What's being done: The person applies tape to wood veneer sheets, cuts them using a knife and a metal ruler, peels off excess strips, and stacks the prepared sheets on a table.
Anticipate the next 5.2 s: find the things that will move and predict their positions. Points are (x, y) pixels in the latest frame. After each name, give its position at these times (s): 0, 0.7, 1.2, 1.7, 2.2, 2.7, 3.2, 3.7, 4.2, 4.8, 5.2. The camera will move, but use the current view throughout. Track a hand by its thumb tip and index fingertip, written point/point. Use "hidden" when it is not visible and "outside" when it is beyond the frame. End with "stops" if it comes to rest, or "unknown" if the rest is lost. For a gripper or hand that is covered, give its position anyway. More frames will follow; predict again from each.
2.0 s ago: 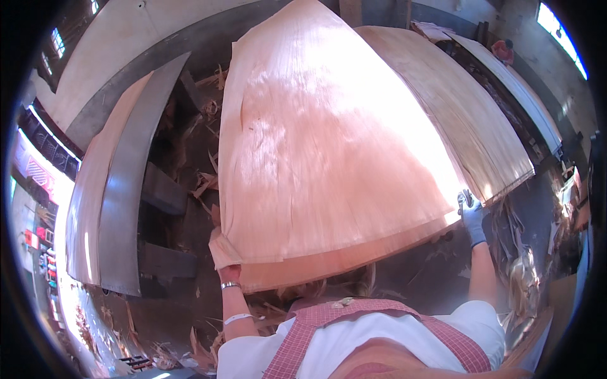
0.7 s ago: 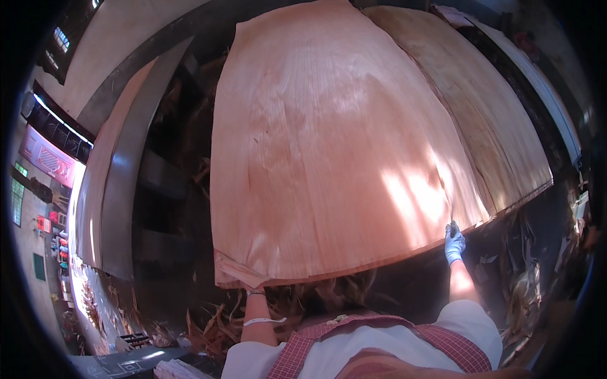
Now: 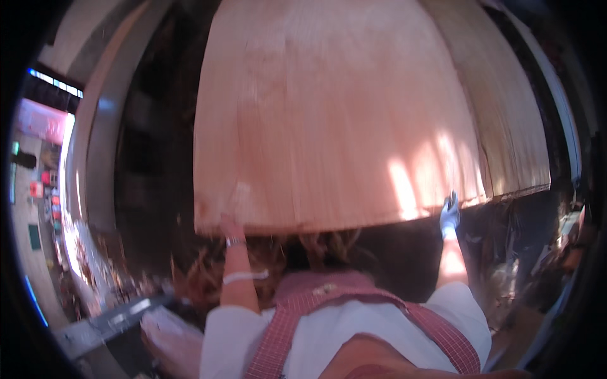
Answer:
large pinkish wood veneer sheet: (327, 95) (321, 116) (354, 125) (346, 117) (275, 90) stops
long thin bamboo stick: hidden hidden hidden hidden (460, 239) (401, 97) (281, 53) (270, 22) (297, 60) (319, 73) (318, 71)
small knife: (451, 200) (447, 211) (445, 215) (439, 210) (447, 276) (385, 231) (292, 163) (303, 94) (298, 174) (310, 188) (308, 175)
left hand: (222, 210)/(228, 203) (225, 216)/(226, 219) (217, 217)/(220, 218) (213, 216)/(218, 218) (256, 221)/(244, 207) (247, 209)/(242, 195) (198, 172)/(197, 171) (222, 177)/(224, 181) (215, 185)/(220, 190) (226, 183)/(224, 179) (233, 195)/(234, 192)
right hand: (448, 199)/(455, 190) (443, 206)/(451, 198) (440, 213)/(448, 207) (436, 213)/(447, 205) (449, 269)/(448, 275) (382, 225)/(379, 226) (288, 156)/(288, 167) (295, 93)/(300, 108) (300, 155)/(300, 167) (314, 165)/(319, 168) (306, 165)/(315, 169)

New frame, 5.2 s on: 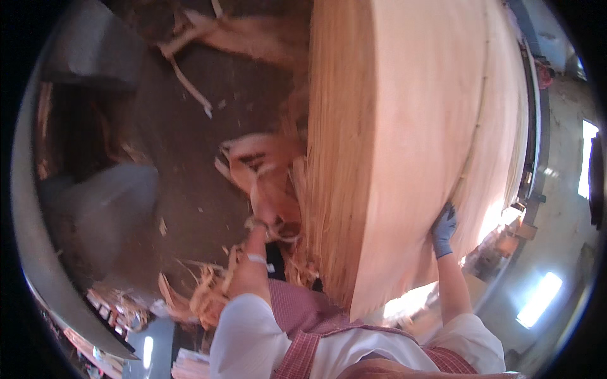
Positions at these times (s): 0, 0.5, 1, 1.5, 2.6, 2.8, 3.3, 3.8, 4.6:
long thin bamboo stick: (482, 104) (494, 64) (532, 105) hidden hidden hidden hidden hidden hidden
small knife: (444, 212) (444, 199) (454, 232) (113, 325) (32, 254) (30, 246) hidden hidden hidden
left hand: (274, 205)/(269, 196) (211, 274)/(210, 269) (209, 336)/(209, 331) (140, 355)/(140, 351) unknown
right hand: (448, 205)/(445, 205) (441, 194)/(440, 196) (452, 227)/(439, 234) (74, 312)/(87, 308) unknown

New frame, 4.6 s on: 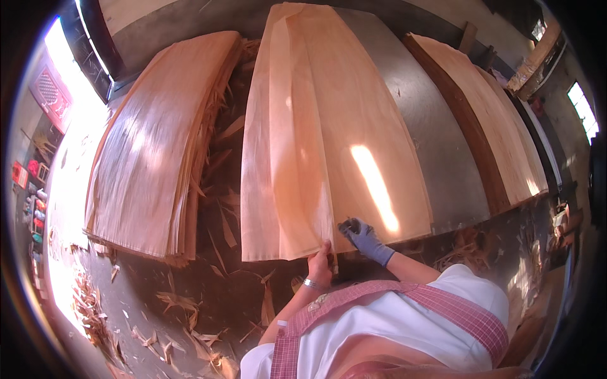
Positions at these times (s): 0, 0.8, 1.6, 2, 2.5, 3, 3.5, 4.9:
large pinkish wood veneer sheet: (289, 133) (290, 145) (336, 151) (354, 139) (360, 119) (374, 127) (395, 141) (397, 125)
long thin bamboo stick: (332, 237) (347, 250) (463, 255) (466, 250) (464, 211) (462, 211) (484, 220) (453, 198)
small knife: (351, 225) (348, 222) (465, 224) (468, 228) (468, 201) (464, 219) (489, 236) (459, 206)
left hand: (327, 242)/(330, 245) (259, 244)/(265, 240) (298, 291)/(305, 275) (329, 260)/(327, 254) (348, 218)/(347, 216) (375, 220)/(373, 222) (378, 217)/(373, 220) (463, 164)/(460, 163)
right hand: (340, 226)/(345, 225) (331, 223)/(335, 230) (456, 229)/(449, 228) (464, 229)/(461, 227) (468, 195)/(465, 197) (462, 218)/(463, 219) (486, 232)/(487, 234) (458, 207)/(456, 206)

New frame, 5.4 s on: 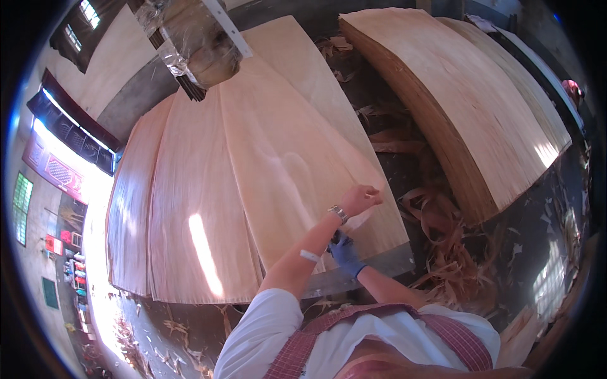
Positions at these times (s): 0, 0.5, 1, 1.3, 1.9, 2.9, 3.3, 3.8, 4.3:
large pinkish wood veneer sheet: (294, 156) (384, 139) (471, 112) (488, 93) (515, 92) (499, 103) (500, 104) (499, 107) (504, 133)
small knife: (335, 238) (463, 190) (539, 150) (550, 132) (553, 128) (548, 156) stops
left hand: (381, 199)/(377, 192) (426, 251)/(425, 251) (412, 204)/(415, 208) (436, 172)/(436, 171) (488, 151)/(485, 154) (498, 186)/(495, 186) (503, 193)/(500, 190) (500, 190)/(497, 189) (494, 199)/(495, 202)
right hand: (329, 237)/(332, 228) (455, 191)/(455, 198) (534, 147)/(530, 149) (547, 130)/(544, 133) (551, 126)/(549, 127) (546, 155)/(546, 153) stops

